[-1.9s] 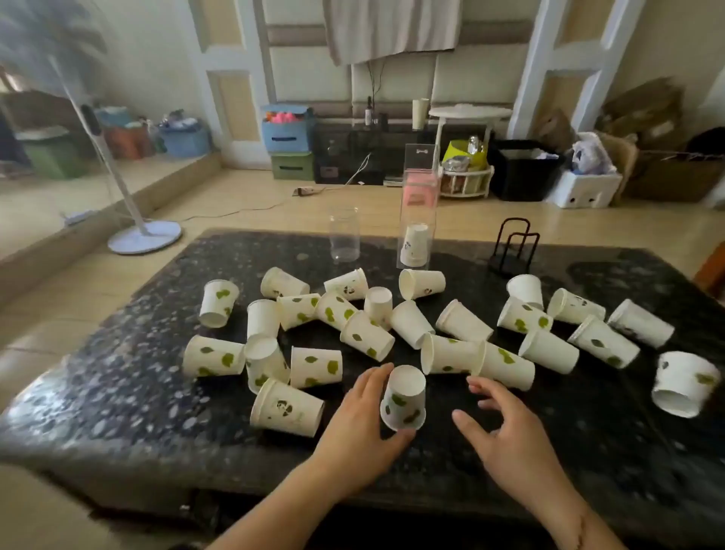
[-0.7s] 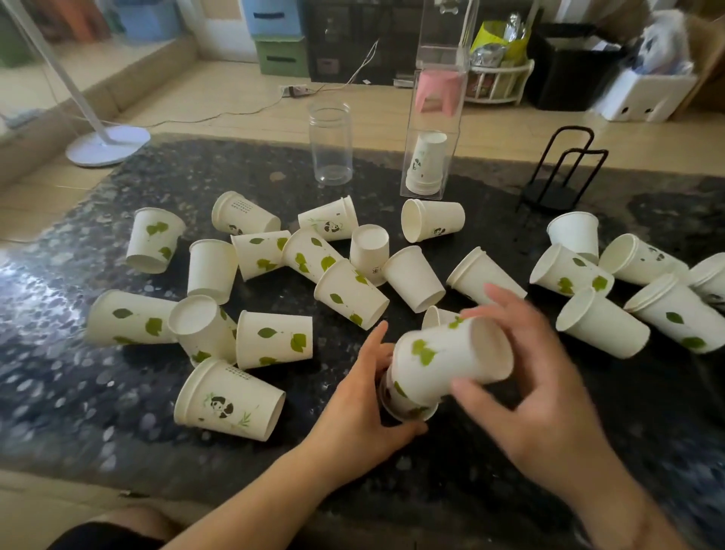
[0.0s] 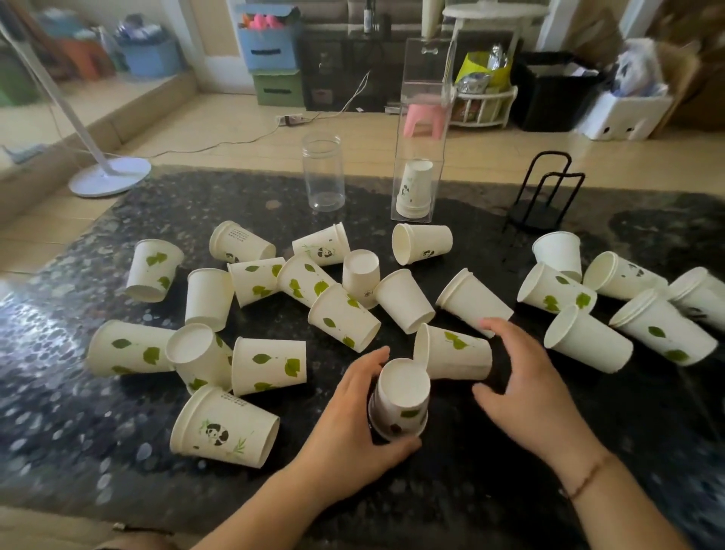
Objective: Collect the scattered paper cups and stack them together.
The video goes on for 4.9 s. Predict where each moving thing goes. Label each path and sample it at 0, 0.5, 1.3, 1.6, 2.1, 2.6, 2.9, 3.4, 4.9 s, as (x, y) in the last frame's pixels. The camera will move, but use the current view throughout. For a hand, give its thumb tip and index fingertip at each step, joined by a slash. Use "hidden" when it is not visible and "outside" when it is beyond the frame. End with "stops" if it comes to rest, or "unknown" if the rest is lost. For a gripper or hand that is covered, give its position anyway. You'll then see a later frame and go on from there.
leaf-print paper cup: (453, 354) (507, 351) (406, 402) (371, 432) (371, 432) (371, 432) hidden hidden hidden
panda-print paper cup: (224, 428) (224, 428) (224, 428) (224, 428) (207, 436) (410, 364) (403, 396) (403, 401) hidden
stack of nested paper cups: hidden hidden (405, 421) (378, 434) (378, 434) (378, 434) (401, 412) (404, 404) (404, 404)
left hand: (424, 442)/(393, 345) (449, 420)/(417, 323) (423, 452)/(372, 344) (254, 418)/(240, 378) (175, 399)/(192, 424) (386, 380)/(369, 323) (364, 405)/(374, 360) (239, 369)/(216, 343) (221, 353)/(175, 305)
right hand: (473, 384)/(474, 319) (512, 389)/(540, 324) (392, 431)/(404, 345) (287, 482)/(283, 415) (198, 486)/(244, 404) (379, 388)/(417, 315) (372, 426)/(406, 352) (279, 409)/(319, 342) (281, 401)/(304, 338)

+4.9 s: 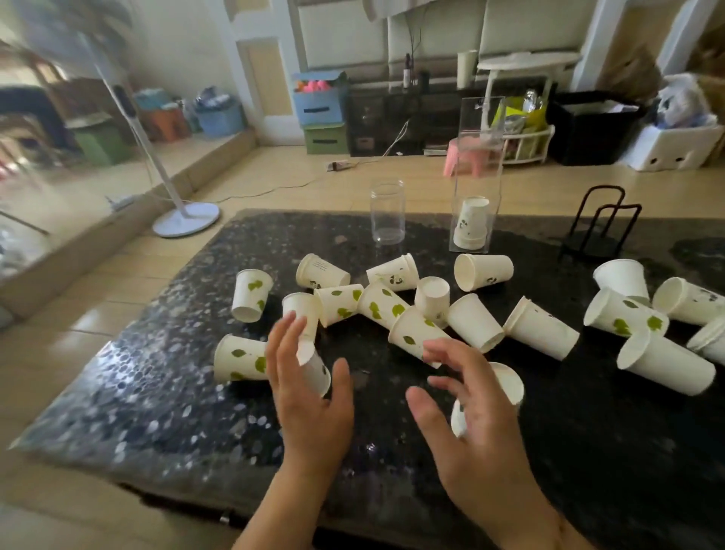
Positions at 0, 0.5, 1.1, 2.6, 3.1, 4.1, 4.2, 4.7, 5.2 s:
leaf-print paper cup: (312, 365) (295, 359) (498, 368) (580, 403) hidden hidden hidden hidden hidden
leaf-print paper cup: hidden hidden outside outside (586, 360) (473, 409) stops
leaf-print paper cup: (241, 359) (241, 359) (241, 359) (241, 359) (241, 359) (247, 356) (257, 356) (283, 358) (488, 345)
left hand: (339, 356)/(303, 317) (283, 366)/(273, 353) (508, 416)/(473, 346) outside (540, 413)/(539, 334) (226, 350)/(202, 341) (222, 353)/(218, 348) (250, 368)/(260, 367) (492, 378)/(490, 304)
right hand: (407, 387)/(419, 340) (300, 372)/(309, 334) (498, 399)/(515, 343) outside (543, 399)/(562, 315) (279, 418)/(303, 361) (257, 407)/(288, 354) (254, 371)/(304, 315) (452, 375)/(492, 298)

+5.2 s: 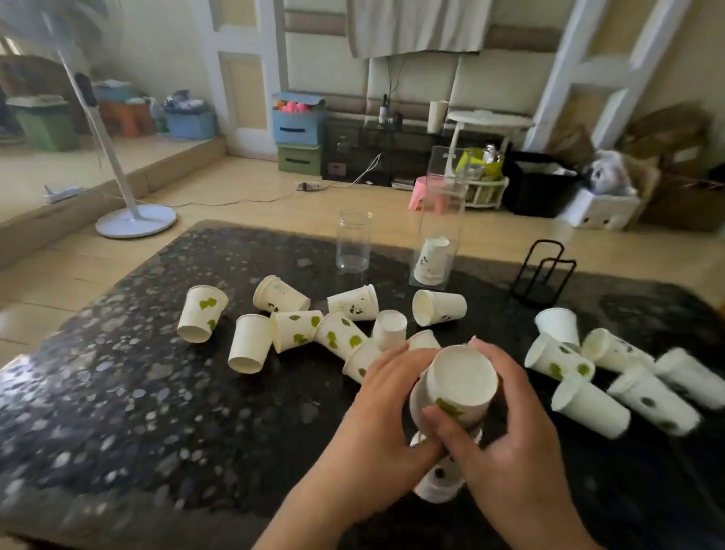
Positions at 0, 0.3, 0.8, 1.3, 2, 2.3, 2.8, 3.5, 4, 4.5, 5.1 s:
leaf-print paper cup: (455, 389) (471, 428) (457, 444) (457, 444) hidden hidden hidden hidden hidden hidden hidden
leaf-print paper cup: (362, 361) (362, 361) (386, 374) (390, 333) (465, 435) (497, 453) (497, 453) (497, 453) hidden hidden hidden
plain white paper cup: (590, 406) (590, 406) (590, 406) (590, 406) (590, 406) (590, 406) (602, 404) (513, 406) (459, 438) stops
leaf-print paper cup: (654, 400) (654, 400) (654, 400) (654, 400) (654, 400) (654, 400) (654, 400) (654, 400) (654, 400) (666, 403) (677, 388)
stack of nested paper cups: (439, 479) (450, 457) (453, 459) (453, 459) (458, 461) (472, 458) stops
left hand: (456, 423)/(460, 350) (472, 455)/(477, 390) (403, 408)/(390, 354) (359, 328)/(374, 337) (485, 421)/(485, 413) (583, 435)/(572, 404) (596, 403)/(591, 413) (516, 396)/(485, 347) (597, 461)/(560, 396) (680, 406)/(653, 368) (700, 412)/(713, 414)
right hand: (421, 419)/(462, 344) (446, 443)/(472, 379) (500, 431)/(483, 378) (510, 373)/(504, 348) (440, 469)/(456, 412) (535, 455)/(522, 395) (618, 436)/(632, 430) (517, 430)/(540, 361) (510, 447)/(511, 402) (686, 435)/outside (723, 415)/(724, 374)

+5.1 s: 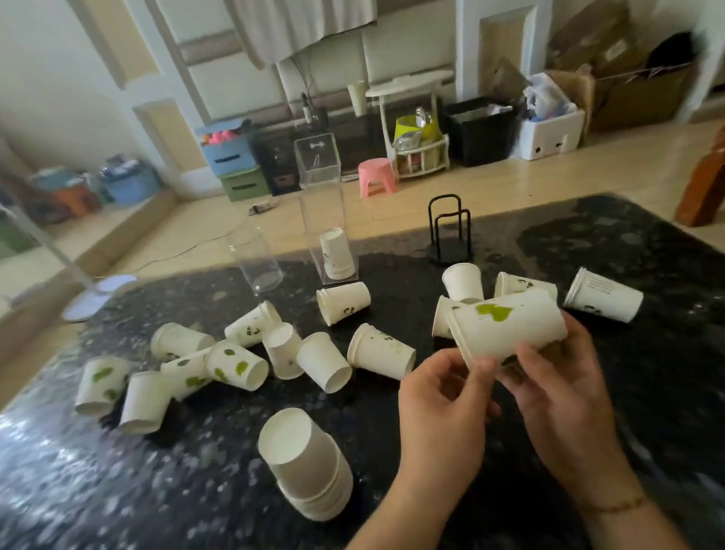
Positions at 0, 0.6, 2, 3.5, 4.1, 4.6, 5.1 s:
leaf-print paper cup: (506, 327) (276, 449) (278, 446) hidden hidden hidden hidden
plain white paper cup: (323, 362) (323, 362) (250, 326) (312, 472) (312, 472) hidden hidden
leaf-print paper cup: (237, 366) (237, 366) (237, 366) (174, 347) (193, 465) (247, 467) (158, 432)
stack of nested paper cups: (307, 467) (289, 481) (314, 480) (314, 480) (314, 480) (293, 482) (204, 457)
left hand: (492, 355)/(499, 354) (221, 447)/(265, 433) (242, 319)/(253, 297) (206, 365)/(185, 331) (273, 483)/(253, 408) (295, 541)/(280, 440) (224, 497)/(210, 410)
right hand: (522, 349)/(533, 300) (249, 496)/(265, 402) (336, 362)/(340, 342) (286, 304)/(278, 339) (228, 480)/(242, 413) (270, 522)/(288, 423) (200, 484)/(203, 423)

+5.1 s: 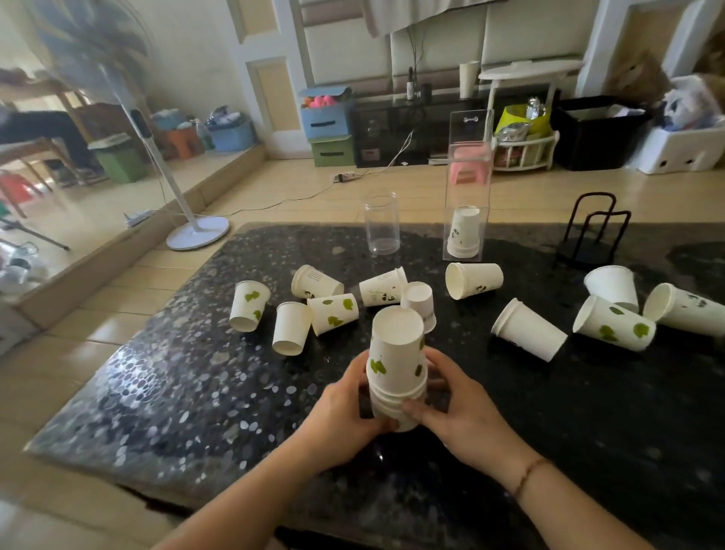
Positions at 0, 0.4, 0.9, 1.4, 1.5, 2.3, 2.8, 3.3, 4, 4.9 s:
leaf-print paper cup: (397, 349) (334, 348) (323, 352) (282, 335) (282, 335) (282, 335) hidden hidden hidden hidden
plain white paper cup: (291, 328) (291, 328) (291, 328) (291, 328) (291, 328) (306, 276) (357, 347) (353, 347) (222, 353) (218, 345)
stack of nested paper cups: (398, 383) (345, 378) (328, 382) (246, 362) (246, 362) (246, 362) (327, 379) (341, 372) (224, 376) (233, 367)
left hand: (395, 423)/(384, 347) (364, 405)/(345, 347) (366, 403)/(347, 357) (308, 369)/(282, 322) (294, 342)/(255, 313) (274, 298)/(220, 219) (357, 372)/(338, 307) (354, 411)/(346, 346) (249, 416)/(223, 364) (346, 330)/(334, 288)
right hand: (396, 405)/(408, 354) (345, 393)/(372, 320) (342, 365)/(351, 310) (318, 377)/(344, 326) (248, 415)/(259, 375) (259, 314)/(280, 239) (326, 383)/(341, 336) (345, 407)/(355, 347) (240, 405)/(244, 350) (569, 362)/(578, 340)

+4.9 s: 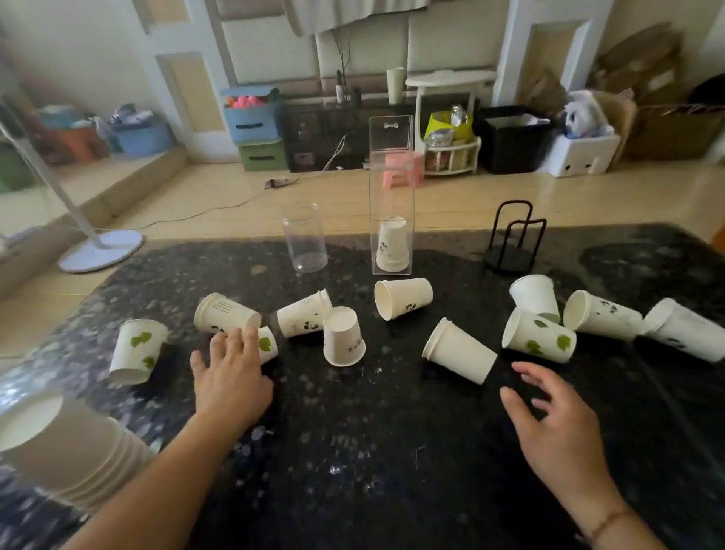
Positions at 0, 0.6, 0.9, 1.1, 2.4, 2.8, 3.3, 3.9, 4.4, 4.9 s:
leaf-print paper cup: (261, 345) (374, 423) (375, 424) (380, 424) hidden hidden hidden hidden hidden hidden
panda-print paper cup: (460, 350) (460, 349) (454, 346) (446, 364) (381, 430) (381, 430) hidden hidden hidden hidden
white paper cup with green logo: (343, 336) (343, 336) (343, 336) (343, 336) (341, 329) (373, 391) (387, 423) (378, 415) (378, 415) hidden
left hand: (263, 370)/(246, 320) (376, 450)/(365, 396) (406, 457)/(353, 383) (399, 452)/(355, 369) (355, 337)/(327, 317) (393, 420)/(368, 357) (405, 450)/(381, 388) (383, 476)/(365, 401) outside (106, 336)/(136, 353)
right hand: (503, 391)/(509, 363) (465, 374)/(492, 335) (462, 370)/(483, 335) (465, 357)/(492, 307) (461, 337)/(434, 332) (473, 345)/(448, 339) (473, 347)/(446, 343) (433, 348)/(407, 348) (144, 358)/(151, 357) (121, 351)/(151, 336)

